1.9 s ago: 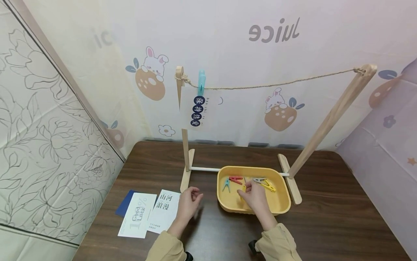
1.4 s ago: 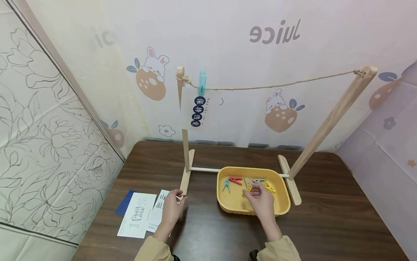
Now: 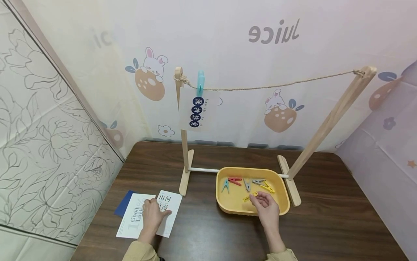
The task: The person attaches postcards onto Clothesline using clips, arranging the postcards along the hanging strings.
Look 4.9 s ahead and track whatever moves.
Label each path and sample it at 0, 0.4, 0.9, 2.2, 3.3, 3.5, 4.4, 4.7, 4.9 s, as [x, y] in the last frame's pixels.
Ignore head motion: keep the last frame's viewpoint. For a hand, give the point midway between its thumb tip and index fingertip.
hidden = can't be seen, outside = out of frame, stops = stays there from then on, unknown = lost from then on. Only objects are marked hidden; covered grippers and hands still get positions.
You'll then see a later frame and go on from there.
white postcard with large Chinese characters: [166, 212] [166, 213] [167, 214] [167, 216] [189, 192] [192, 187] [211, 165] [219, 159] [223, 156]
yellow clothes clip: [251, 196] [251, 197] [251, 197] [255, 186] [263, 163] [263, 157] [263, 128] [260, 118] [258, 113]
left hand: [169, 210] [168, 211] [167, 212] [163, 212] [183, 190] [187, 185] [207, 164] [214, 158] [218, 155]

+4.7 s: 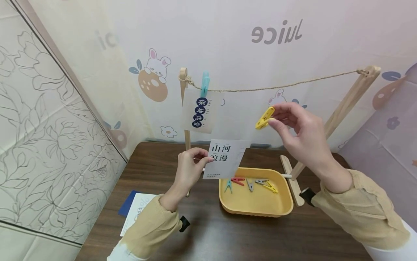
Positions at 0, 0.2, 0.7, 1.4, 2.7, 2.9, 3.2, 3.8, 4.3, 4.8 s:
white postcard with large Chinese characters: [225, 159] [229, 156] [237, 145] [240, 131] [241, 120] stops
yellow clothes clip: [265, 118] [262, 112] [259, 99] [255, 87] [251, 79] [250, 79] [249, 80] [247, 81] [247, 85] [246, 87]
left hand: [218, 158] [222, 155] [230, 145] [234, 130] [234, 117] stops
right hand: [278, 116] [275, 110] [270, 95] [267, 82] [261, 68] [261, 67] [260, 66] [256, 66] [254, 71] [253, 75]

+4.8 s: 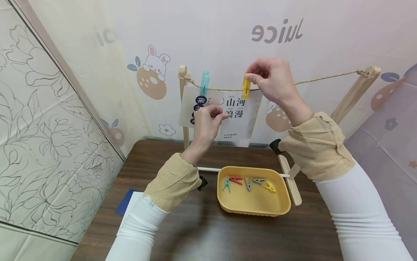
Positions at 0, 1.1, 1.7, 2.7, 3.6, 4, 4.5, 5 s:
left hand: [233, 114] [232, 113] [232, 115] [223, 126] [224, 158] [225, 171] [224, 183] [224, 190]
right hand: [254, 74] [253, 78] [252, 83] [276, 97] [274, 143] [271, 157] [270, 170] [272, 178]

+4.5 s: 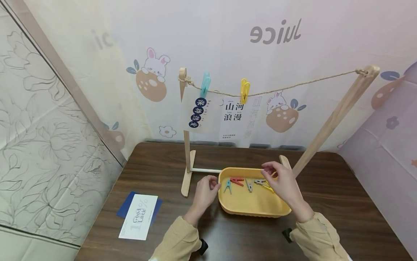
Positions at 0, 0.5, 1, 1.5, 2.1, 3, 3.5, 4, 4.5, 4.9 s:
left hand: [225, 183] [224, 190] [225, 191] [226, 192] [226, 192] [226, 192] [226, 192] [226, 192] [220, 192] [203, 192]
right hand: [270, 170] [272, 177] [274, 185] [274, 188] [273, 188] [275, 187] [275, 189] [274, 192] [271, 192] [275, 194]

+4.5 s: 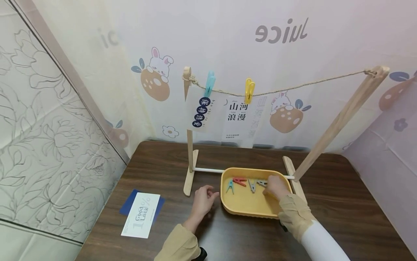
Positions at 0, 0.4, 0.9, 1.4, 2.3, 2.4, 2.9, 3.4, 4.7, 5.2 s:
yellow clothes clip: hidden hidden [276, 200] [271, 190] [273, 193] [273, 194] [271, 198] [272, 201] stops
left hand: [222, 192] [205, 192] [180, 196] [165, 200] [147, 209] [147, 209] [147, 210] [145, 210] [140, 211] [135, 207]
right hand: [274, 193] [278, 195] [280, 195] [276, 195] [279, 192] [279, 193] [279, 196] [280, 199] stops

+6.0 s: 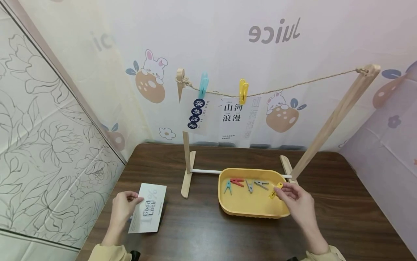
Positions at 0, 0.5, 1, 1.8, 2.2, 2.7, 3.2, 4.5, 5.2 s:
white Good Luck postcard: [148, 208] [170, 203] [190, 200] [219, 199] [234, 190] [246, 180] [253, 168] [274, 136] [278, 127]
yellow clothes clip: [276, 191] [282, 185] [289, 175] [293, 154] [291, 143] [290, 126] [293, 110] [298, 79] [297, 76]
left hand: [144, 200] [165, 196] [184, 197] [213, 195] [227, 187] [239, 177] [247, 164] [269, 132] [276, 122]
right hand: [286, 189] [292, 184] [298, 176] [304, 157] [303, 147] [302, 131] [304, 113] [311, 78] [310, 74]

